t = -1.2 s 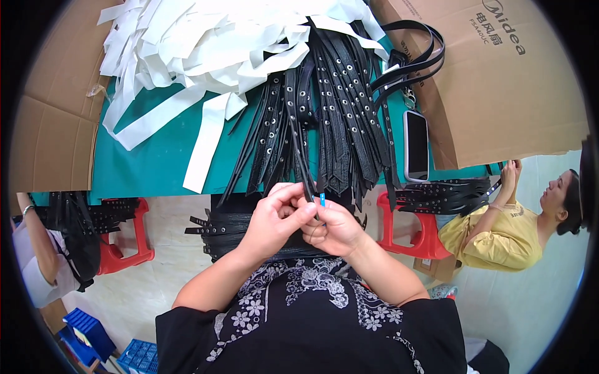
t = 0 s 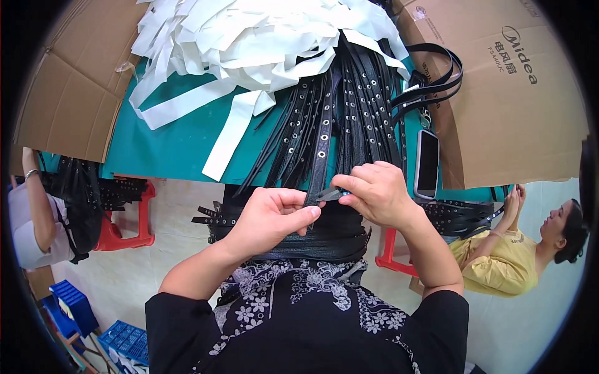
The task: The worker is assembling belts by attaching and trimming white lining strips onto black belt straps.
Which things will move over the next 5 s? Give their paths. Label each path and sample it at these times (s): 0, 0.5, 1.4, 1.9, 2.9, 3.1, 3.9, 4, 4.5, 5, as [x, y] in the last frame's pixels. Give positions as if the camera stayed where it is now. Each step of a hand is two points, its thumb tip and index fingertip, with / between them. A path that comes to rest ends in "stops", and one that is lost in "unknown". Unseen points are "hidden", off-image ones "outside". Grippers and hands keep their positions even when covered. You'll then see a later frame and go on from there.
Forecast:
blue thread snips: [337, 194] [337, 193] [339, 195] [374, 167] [337, 207] [355, 197] [392, 190] [389, 200] [379, 210] [430, 179]
black strap with metal eyelets: [322, 150] [327, 149] [325, 149] [327, 146] [325, 136] [316, 141] hidden hidden hidden hidden
black strap with metal eyelets: hidden hidden hidden hidden hidden hidden [379, 145] [376, 151] [372, 146] [384, 164]
left hand: [317, 212]/[323, 208] [317, 211]/[323, 206] [320, 211]/[324, 208] [319, 210]/[326, 209] [320, 164]/[330, 162] [311, 156]/[320, 154] [317, 199]/[319, 190] [357, 172]/[360, 166] [371, 142]/[377, 140] [376, 169]/[381, 167]
right hand: [341, 202]/[340, 184] [343, 200]/[342, 183] [343, 203]/[345, 184] [365, 171]/[358, 167] [313, 210]/[320, 213] [336, 196]/[332, 205] [367, 187]/[380, 196] [365, 194]/[377, 205] [357, 214]/[370, 215] [407, 172]/[417, 180]

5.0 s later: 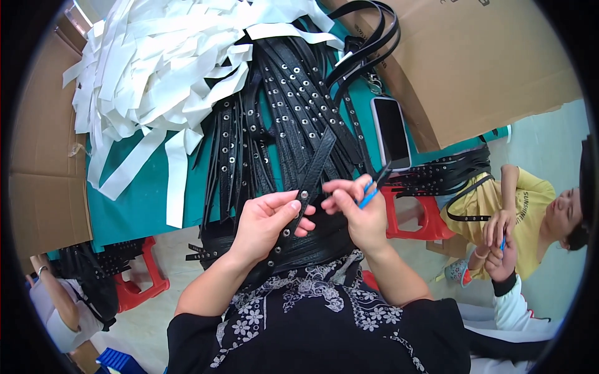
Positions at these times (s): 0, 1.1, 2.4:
blue thread snips: [372, 190] [378, 185] [258, 126]
black strap with metal eyelets: [305, 192] [323, 203] [232, 121]
left hand: [295, 203]/[305, 194] [296, 251]/[294, 223] [268, 263]/[269, 253]
right hand: [338, 191]/[354, 195] [357, 181]/[369, 185] [240, 143]/[254, 137]

